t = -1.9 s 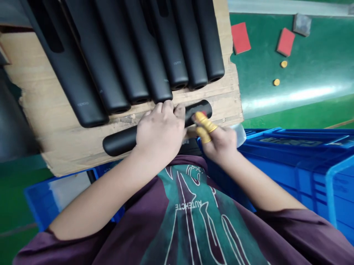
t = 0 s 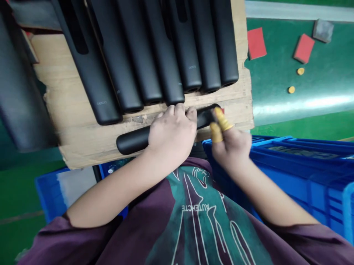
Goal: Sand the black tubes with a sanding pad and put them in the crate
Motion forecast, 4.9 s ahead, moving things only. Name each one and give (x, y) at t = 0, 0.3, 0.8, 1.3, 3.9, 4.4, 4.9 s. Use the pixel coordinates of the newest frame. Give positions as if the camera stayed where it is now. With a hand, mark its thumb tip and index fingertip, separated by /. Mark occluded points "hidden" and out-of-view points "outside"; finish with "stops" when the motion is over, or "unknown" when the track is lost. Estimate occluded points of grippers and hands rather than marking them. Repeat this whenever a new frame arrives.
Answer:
black plastic tube: hidden hidden hidden hidden (37, 69) (19, 31) hidden
red and grey sanding pad: (217, 114) (212, 118) (222, 110) (223, 110) (263, 120) (261, 109) (266, 111)
left hand: (187, 127)/(188, 117) (188, 127)/(189, 117) (192, 128)/(192, 112) (192, 128)/(192, 114) (46, 43)/outside unknown
right hand: (215, 125)/(211, 110) (214, 125)/(208, 111) (215, 122)/(212, 108) (216, 125)/(211, 115) (275, 115)/(250, 112) (284, 103)/(241, 101) (283, 115)/(267, 90)

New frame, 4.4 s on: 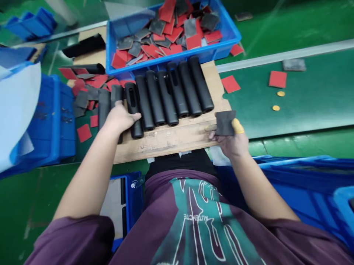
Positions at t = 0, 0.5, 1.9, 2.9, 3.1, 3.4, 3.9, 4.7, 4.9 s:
black plastic tube: (121, 106) (132, 87) (171, 145) (177, 146) stops
red and grey sanding pad: (225, 123) (224, 123) (206, 135) (206, 136) (203, 124) (204, 122) (205, 129) (202, 135) (204, 136)
right hand: (232, 118)/(215, 120) (231, 125)/(224, 112) (202, 141)/(205, 122) (199, 131)/(203, 121) (198, 130)/(202, 119) (200, 129)/(202, 119) (201, 129)/(203, 120) (200, 131)/(201, 124) (201, 132)/(203, 124)

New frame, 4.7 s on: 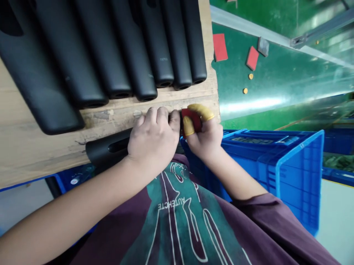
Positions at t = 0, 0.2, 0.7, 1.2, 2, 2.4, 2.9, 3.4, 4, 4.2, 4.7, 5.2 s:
black plastic tube: (148, 136) (149, 136) (149, 133) (148, 133) (154, 132) hidden (159, 138) (161, 136) (153, 129) (151, 131) stops
red and grey sanding pad: (191, 121) (195, 122) (202, 121) (202, 119) (230, 114) (232, 127) (207, 125) (209, 125) (219, 120) (207, 118) (209, 123) (212, 120)
right hand: (190, 115)/(191, 103) (193, 117)/(194, 105) (195, 120)/(201, 108) (195, 118)/(201, 105) (228, 109)/(237, 96) (237, 120)/(234, 102) (205, 122)/(200, 114) (207, 122)/(206, 113) (219, 115)/(217, 110) (199, 119)/(209, 101) (198, 116)/(208, 109) (199, 114)/(210, 107)

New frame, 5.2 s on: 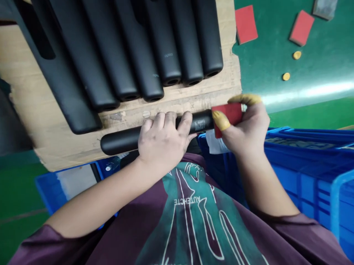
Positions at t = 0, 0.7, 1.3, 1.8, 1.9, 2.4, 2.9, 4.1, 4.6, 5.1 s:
red and grey sanding pad: (227, 119) (221, 113) (225, 121) (225, 129) (225, 119) (227, 128) (224, 117) (213, 124) (222, 114) (217, 109)
left hand: (193, 133)/(187, 115) (192, 133)/(186, 113) (194, 132)/(185, 111) (192, 132)/(186, 111) (192, 132)/(185, 110) (191, 131)/(186, 111) (191, 131)/(185, 110) (187, 129)/(186, 109) (188, 128)/(184, 109) (184, 130)/(179, 108)
right hand: (210, 112)/(226, 103) (211, 114)/(224, 104) (215, 116)/(228, 109) (215, 114)/(226, 109) (215, 114)/(225, 108) (213, 117)/(227, 113) (209, 109)/(222, 103) (203, 113)/(212, 105) (202, 112)/(212, 98) (202, 118)/(211, 93)

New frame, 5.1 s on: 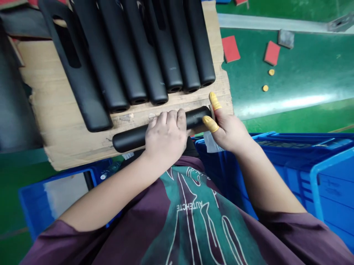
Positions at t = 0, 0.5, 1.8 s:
red and grey sanding pad: (213, 112) (199, 117) (200, 112)
right hand: (201, 119)/(207, 99) (193, 122)/(193, 111) (195, 118)/(192, 113)

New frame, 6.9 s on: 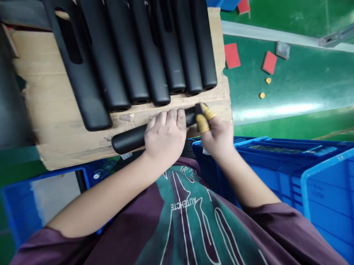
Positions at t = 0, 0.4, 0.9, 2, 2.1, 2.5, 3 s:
red and grey sanding pad: (200, 111) (207, 115) (209, 115) (210, 113) (194, 123) (209, 113) (198, 114)
left hand: (184, 126)/(181, 111) (186, 126)/(184, 114) (184, 128)/(188, 114) (186, 129)/(184, 111) (185, 128)/(185, 113) (185, 128)/(186, 113) (179, 123)/(182, 113)

